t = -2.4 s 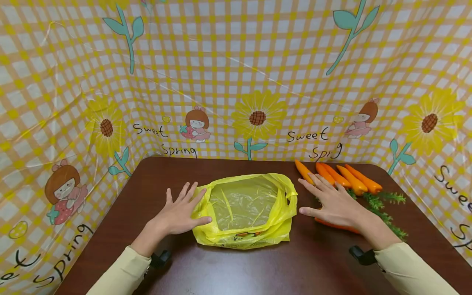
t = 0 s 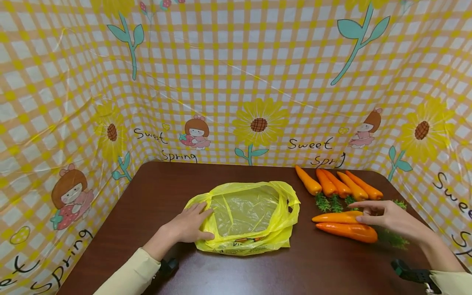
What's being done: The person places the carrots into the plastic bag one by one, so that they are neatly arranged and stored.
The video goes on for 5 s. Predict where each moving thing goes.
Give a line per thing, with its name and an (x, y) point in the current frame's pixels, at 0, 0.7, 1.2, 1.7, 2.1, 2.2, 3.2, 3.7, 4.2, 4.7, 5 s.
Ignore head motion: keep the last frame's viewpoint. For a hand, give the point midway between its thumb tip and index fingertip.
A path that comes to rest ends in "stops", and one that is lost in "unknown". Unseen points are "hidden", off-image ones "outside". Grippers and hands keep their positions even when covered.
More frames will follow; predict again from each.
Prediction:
right hand: (363, 209) (370, 220) (371, 224) (371, 228) (371, 229) (372, 229) (376, 230) (377, 230) (376, 230) (374, 223) (371, 218)

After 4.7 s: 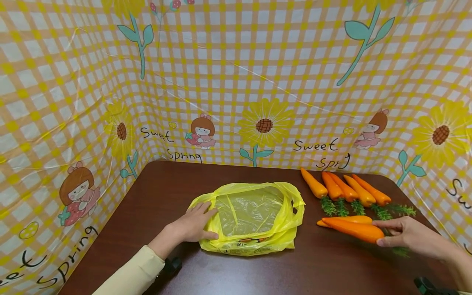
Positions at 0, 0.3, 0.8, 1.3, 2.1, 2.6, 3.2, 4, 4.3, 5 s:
dark orange carrot: (358, 230) (355, 225) (340, 213) (321, 204) (304, 198) (283, 195) (261, 192) (251, 199) (251, 200) (254, 186)
right hand: (382, 228) (379, 223) (365, 212) (347, 204) (329, 196) (308, 193) (287, 191) (275, 196) (274, 197) (274, 185)

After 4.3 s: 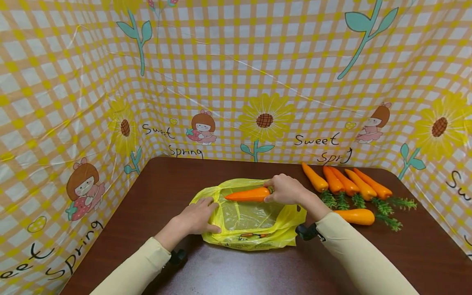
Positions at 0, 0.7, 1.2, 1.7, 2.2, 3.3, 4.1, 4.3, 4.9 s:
dark orange carrot: (251, 195) (254, 181) (258, 181) (252, 187) stops
left hand: (233, 216) (232, 218) (233, 218) (233, 218) (233, 218) (233, 218) (233, 217) (233, 213) (233, 203)
right hand: (275, 192) (274, 180) (278, 180) (276, 184) stops

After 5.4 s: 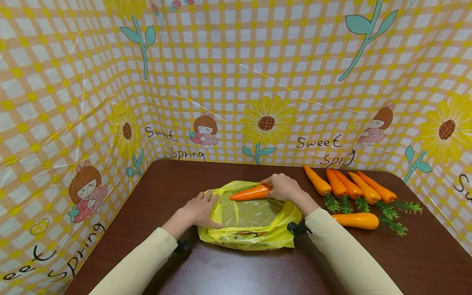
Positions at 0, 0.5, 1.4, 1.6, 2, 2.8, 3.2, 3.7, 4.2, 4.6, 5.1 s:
right hand: (275, 188) (274, 188) (273, 189) (273, 189) (272, 188) (270, 185) (276, 184) (293, 182) (322, 188) (341, 195) (358, 200)

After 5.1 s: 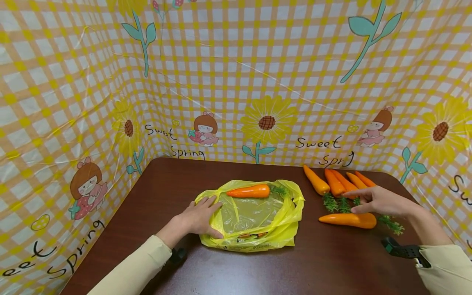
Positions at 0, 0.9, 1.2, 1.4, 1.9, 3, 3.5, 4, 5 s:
light orange carrot: (350, 220) (350, 220) (350, 220) (350, 220) (348, 220) (345, 220) (343, 216) (342, 211) (338, 197)
right hand: (357, 200) (366, 208) (368, 211) (367, 212) (370, 215) (370, 217) (368, 215) (367, 211) (362, 194)

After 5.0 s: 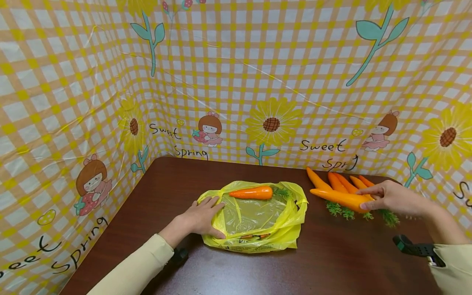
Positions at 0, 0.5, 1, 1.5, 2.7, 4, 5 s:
light orange carrot: (345, 200) (335, 190) (320, 183) (303, 180) (267, 183) (251, 195) (253, 203)
right hand: (366, 198) (358, 188) (341, 182) (325, 179) (288, 182) (272, 194) (275, 199)

